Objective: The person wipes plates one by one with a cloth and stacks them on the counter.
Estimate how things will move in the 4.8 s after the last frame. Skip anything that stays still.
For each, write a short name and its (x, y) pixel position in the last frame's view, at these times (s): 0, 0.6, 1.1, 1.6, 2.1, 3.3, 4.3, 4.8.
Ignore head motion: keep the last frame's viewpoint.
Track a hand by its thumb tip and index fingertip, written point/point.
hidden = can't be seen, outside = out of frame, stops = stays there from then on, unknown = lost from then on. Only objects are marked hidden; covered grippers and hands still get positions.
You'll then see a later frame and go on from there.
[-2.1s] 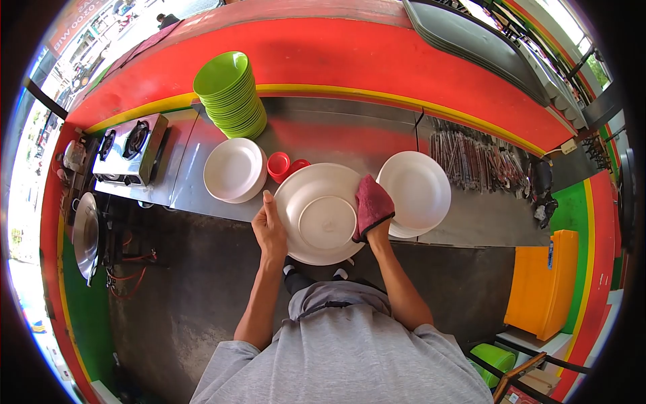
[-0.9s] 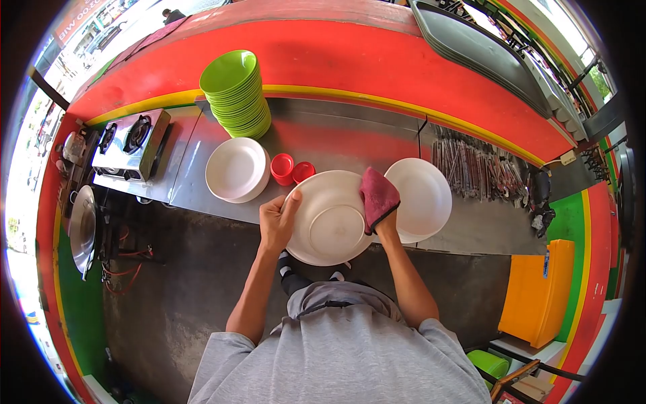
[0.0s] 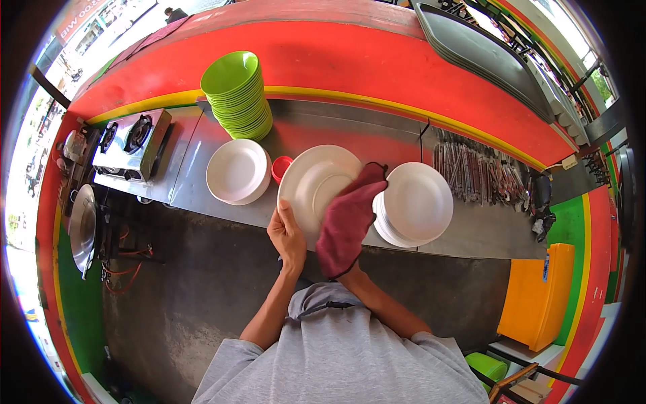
white plate: (323, 196) (311, 205) (321, 211) (326, 214) (331, 221) (325, 211) (359, 248) (368, 230)
maroon cloth: (349, 219) (345, 220) (338, 206) (348, 232) (349, 216) (365, 225) (416, 243) (419, 261)
left hand: (281, 201)/(298, 204) (267, 210)/(286, 215) (284, 208)/(298, 228) (285, 208)/(301, 226) (297, 213)/(301, 235) (282, 205)/(292, 225) (316, 225)/(320, 197) (329, 213)/(331, 196)
right hand: (318, 237)/(326, 217) (329, 196)/(342, 179) (318, 224)/(326, 195) (324, 247)/(334, 224) (337, 222)/(348, 202) (347, 211)/(352, 196) (408, 227)/(397, 230) (412, 242)/(414, 234)

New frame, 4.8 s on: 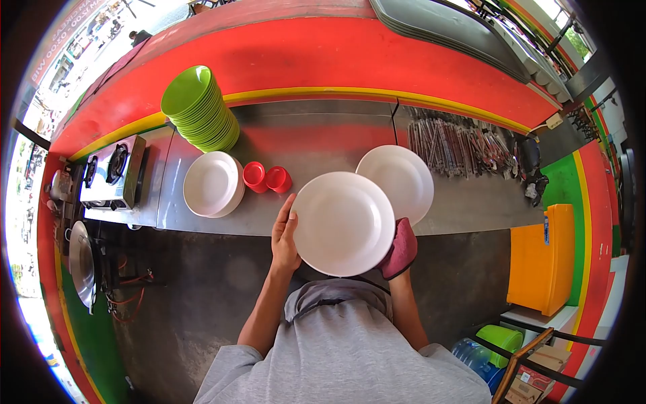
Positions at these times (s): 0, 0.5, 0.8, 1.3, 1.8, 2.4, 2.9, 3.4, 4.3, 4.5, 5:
white plate: (342, 223) (367, 204) (378, 198) (389, 192) (394, 187) stops
maroon cloth: (400, 248) (405, 249) (405, 249) (402, 247) (392, 251) (330, 237) (234, 216) (224, 208) (221, 206) (224, 206) (214, 206)
left hand: (295, 213)/(297, 195) (330, 196)/(325, 181) (344, 188)/(338, 173) (357, 185)/(351, 170) (357, 188)/(354, 173) (224, 213)/(237, 196) (166, 212)/(177, 198) (165, 193)/(174, 183) (172, 188)/(177, 180) stops
right hand: (388, 230)/(390, 220) (390, 232)/(399, 224) (397, 230)/(399, 224) (416, 224)/(400, 218) (407, 226)/(388, 224) (315, 232)/(314, 229) (226, 218)/(221, 209) (216, 202)/(216, 185) (213, 197)/(213, 183) (214, 200)/(217, 183) (200, 197)/(206, 184)

